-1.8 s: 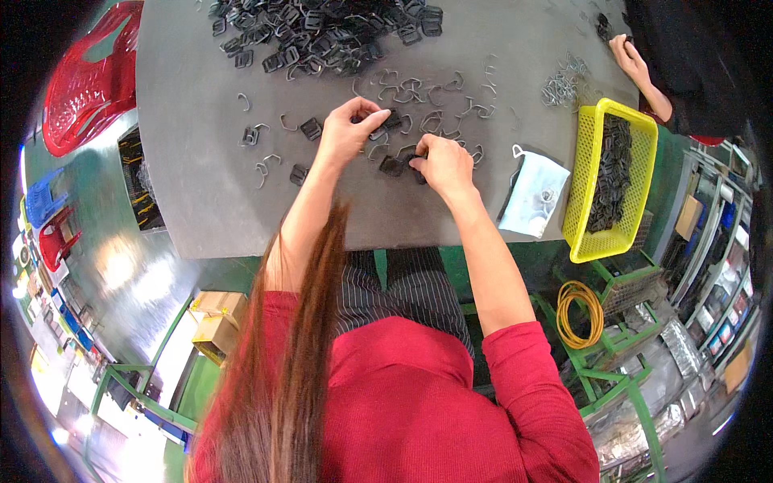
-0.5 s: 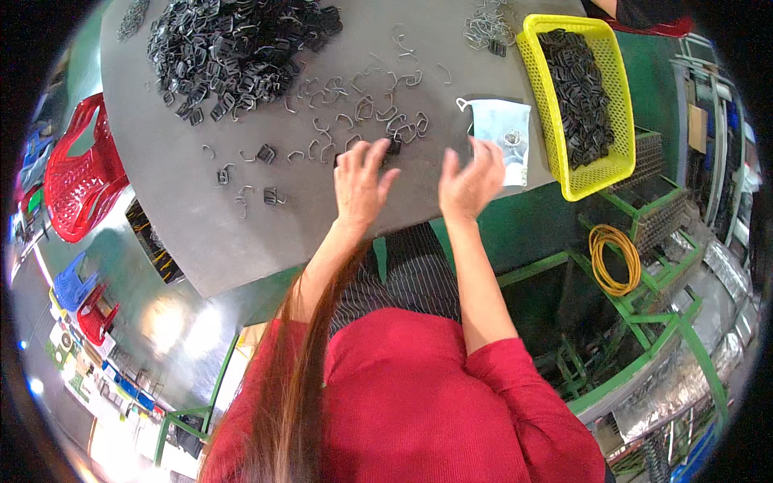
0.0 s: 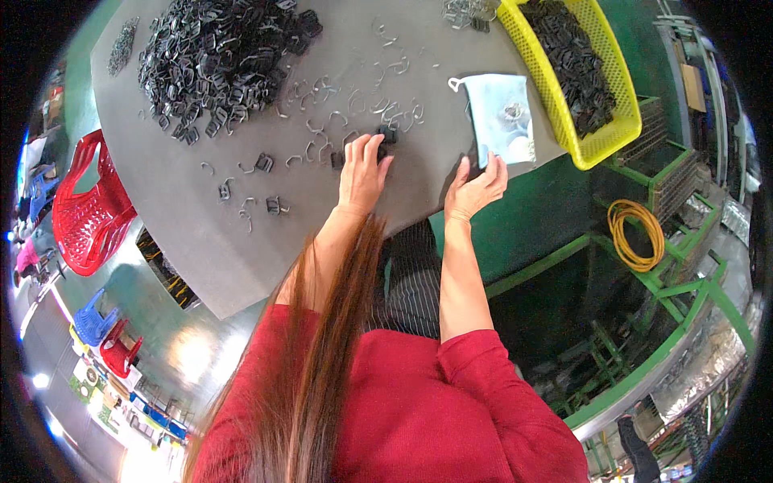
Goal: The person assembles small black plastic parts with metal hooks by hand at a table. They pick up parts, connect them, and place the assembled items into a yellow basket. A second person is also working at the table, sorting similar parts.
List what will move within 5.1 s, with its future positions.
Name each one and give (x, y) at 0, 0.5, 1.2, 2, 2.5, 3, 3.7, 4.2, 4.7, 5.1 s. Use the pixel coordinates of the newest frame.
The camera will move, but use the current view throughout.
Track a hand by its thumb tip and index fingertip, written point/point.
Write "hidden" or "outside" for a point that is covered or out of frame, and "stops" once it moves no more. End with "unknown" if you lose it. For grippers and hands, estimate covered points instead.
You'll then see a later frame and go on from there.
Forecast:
black plastic buckle: (225, 191) (225, 191) (225, 191) (225, 191) (225, 191) (225, 191) (219, 196) (237, 178) hidden hidden
black plastic buckle: (274, 205) (274, 205) (274, 205) (274, 205) (274, 205) (274, 205) (280, 207) (286, 153) hidden hidden
black plastic buckle: (337, 159) (339, 160) (342, 162) (399, 130) hidden hidden hidden hidden hidden hidden
black plastic buckle: (386, 134) (386, 134) (386, 134) (448, 102) hidden hidden hidden hidden hidden hidden
left hand: (389, 158)/(383, 138) (372, 135)/(362, 135) (357, 157)/(332, 151) (398, 109)/(395, 116) (530, 41)/(514, 47) (298, 168)/(283, 159) (215, 191)/(219, 189) (239, 178)/(242, 178) (416, 121)/(412, 102) (499, 139)/(468, 118)
right hand: (464, 158)/(494, 153) (471, 93)/(475, 96) (442, 69)/(439, 72) (456, 96)/(458, 100) (573, 61)/(572, 64) (363, 100)/(359, 89) (288, 203)/(294, 187) (306, 144)/(309, 143) (571, 72)/(576, 74) (518, 74)/(525, 55)

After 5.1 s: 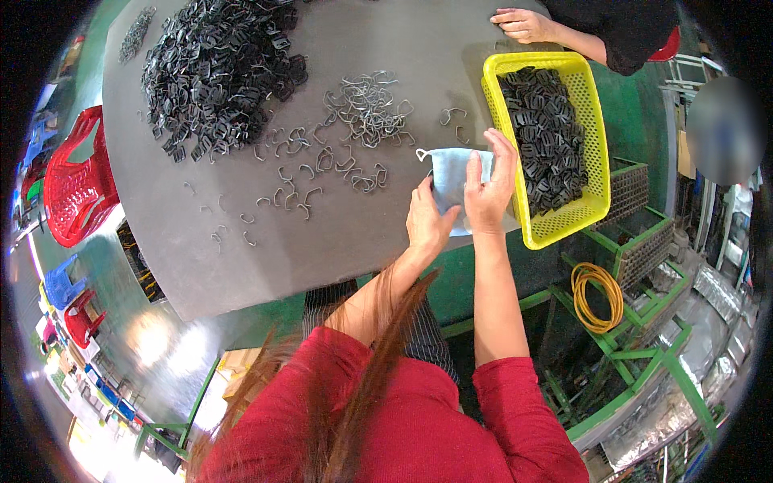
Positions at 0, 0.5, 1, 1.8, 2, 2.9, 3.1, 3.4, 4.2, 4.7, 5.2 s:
light blue drawstring pouch: (457, 187) (353, 255) (368, 227) (450, 168) stops
bunch of metal hooks: (353, 130) (340, 145) (253, 232) (242, 237) (238, 221) (146, 259) (146, 259) (146, 259) (146, 259) hidden hidden
left hand: (456, 208)/(430, 183) (330, 278)/(329, 253) (342, 255)/(339, 236) (336, 267)/(338, 250) (308, 220)/(307, 196) (165, 273)/(160, 258) (159, 274)/(155, 264) (212, 273)/(202, 258) (268, 204)/(263, 180) (144, 246)/(128, 243) (217, 119)/(202, 108)
right hand: (482, 154)/(494, 135) (352, 98)/(363, 67) (368, 168)/(377, 139) (218, 205)/(206, 180) (206, 191)/(193, 175) (127, 254)/(127, 250) (125, 249)/(125, 244) (206, 205)/(198, 188) (318, 236)/(322, 214) (269, 217)/(274, 187) (248, 143)/(253, 91)

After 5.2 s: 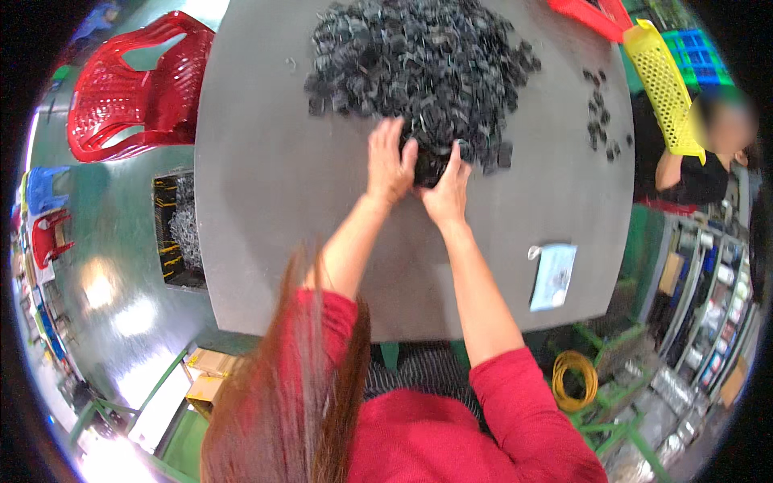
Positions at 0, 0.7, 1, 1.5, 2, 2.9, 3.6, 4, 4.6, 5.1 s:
black plastic buckle: hidden hidden hidden hidden hidden hidden hidden hidden (490, 171) (524, 166)
handful of black buckles and hooks: (428, 159) (524, 198) (482, 229) hidden hidden hidden hidden hidden hidden hidden
left hand: (412, 145)/(399, 121) (401, 176)/(394, 163) (429, 225)/(435, 204) (430, 242)/(441, 229) (458, 222)/(466, 208) (425, 212)/(427, 197) (475, 213)/(473, 206) (480, 200)/(465, 185) (488, 182)/(476, 175) (495, 183)/(485, 165)
right hand: (422, 185)/(462, 146) (516, 192)/(515, 181) (512, 220)/(512, 212) (544, 264)/(576, 257) (495, 189)/(517, 165) (515, 237)/(516, 225) (511, 214)/(516, 212) (503, 217)/(509, 207) (512, 186)/(513, 181) (498, 214)/(506, 205)

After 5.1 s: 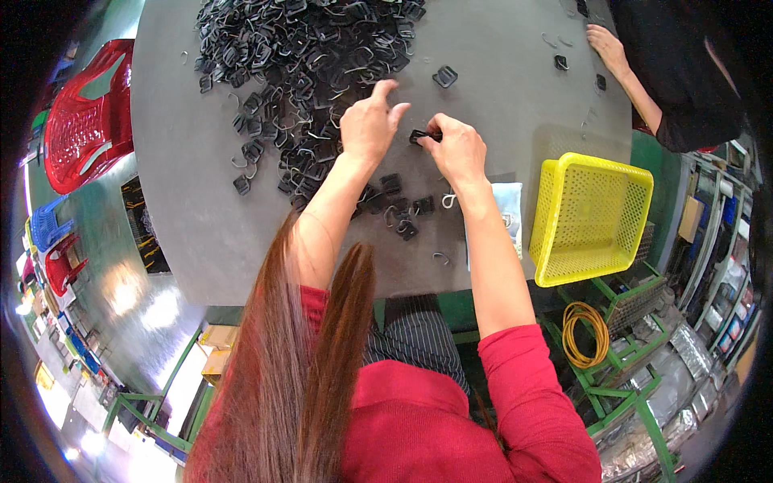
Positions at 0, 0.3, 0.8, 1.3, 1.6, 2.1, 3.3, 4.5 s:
black plastic buckle: (422, 136) (509, 153) hidden hidden hidden hidden hidden hidden
left hand: (409, 105)/(391, 87) (447, 82)/(431, 69) (550, 204)/(553, 181) (362, 177)/(359, 166) (373, 185)/(351, 176) (287, 180)/(290, 177) (394, 163)/(375, 151) (356, 156)/(338, 151)
right hand: (423, 141)/(434, 129) (525, 165)/(529, 165) (571, 223)/(584, 221) (427, 204)/(431, 186) (411, 189)/(429, 166) (373, 165)/(382, 156) (433, 155)/(426, 152) (420, 160)/(418, 158)

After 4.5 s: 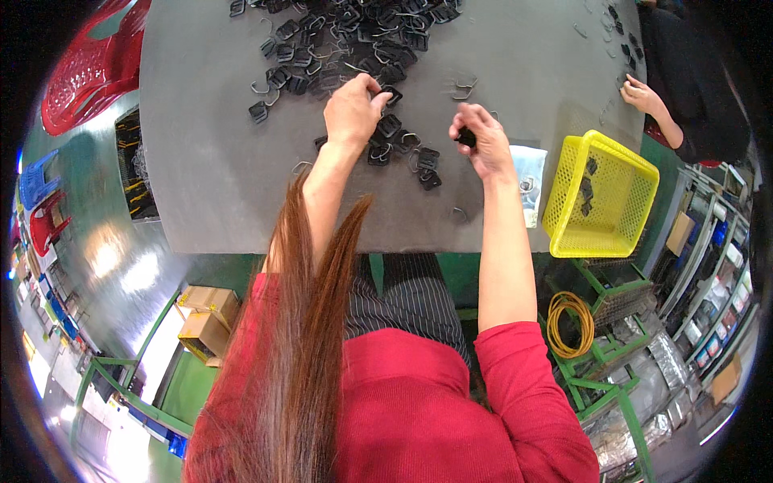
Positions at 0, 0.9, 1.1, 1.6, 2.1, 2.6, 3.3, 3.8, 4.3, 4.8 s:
left hand: (391, 98)/(371, 91) (300, 128)/(303, 126) (316, 134)/(307, 128) (461, 150)/(448, 144) (465, 148)/(460, 124) (370, 126)/(371, 118) (540, 157)/(534, 140) (415, 109)/(419, 116) (350, 125)/(351, 119) (353, 146)/(338, 141)
right hand: (461, 109)/(456, 109) (371, 95)/(374, 79) (375, 100)/(378, 82) (520, 152)/(523, 149) (537, 166)/(543, 162) (487, 164)/(485, 161) (537, 178)/(543, 173) (517, 176)/(510, 173) (428, 175)/(437, 177) (398, 161)/(407, 161)

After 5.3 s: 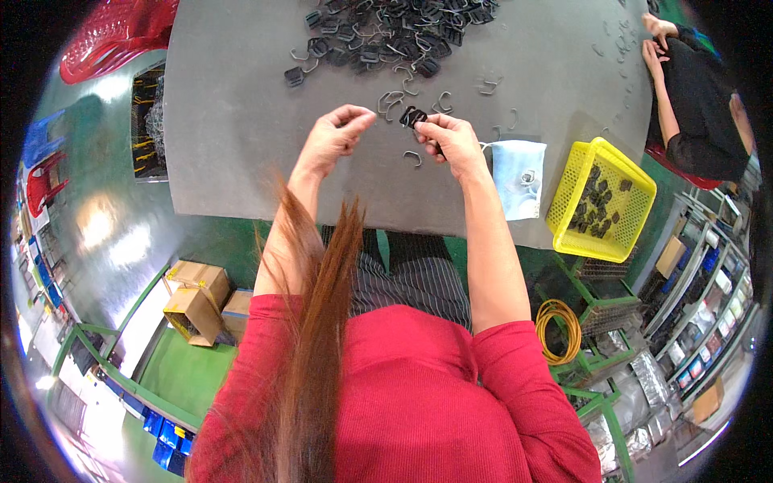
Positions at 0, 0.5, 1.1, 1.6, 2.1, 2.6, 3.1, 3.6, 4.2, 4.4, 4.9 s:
black plastic buckle: (413, 118) (431, 120) (484, 128) hidden hidden hidden hidden hidden hidden hidden hidden
handful of black buckles and hooks: hidden hidden hidden (374, 37) (374, 37) (374, 64) (357, 89) stops
left hand: (372, 117)/(373, 116) (424, 114)/(418, 111) (428, 101)/(432, 106) (607, 186)/(599, 172) (304, 64)/(293, 53) (365, 51)/(363, 44) (315, 19)/(325, 20) (297, 31)/(305, 39) (285, 35)/(290, 39) (316, 59)/(302, 61) (259, 57)/(263, 67)
right hand: (415, 126)/(416, 127) (441, 120)/(444, 119) (491, 133)/(486, 137) (608, 203)/(611, 207) (434, 91)/(459, 68) (377, 69)/(391, 48) (456, 98)/(465, 82) (413, 43)/(426, 49) (358, 56)/(377, 51) (358, 45)/(367, 47) (332, 64)/(347, 53)

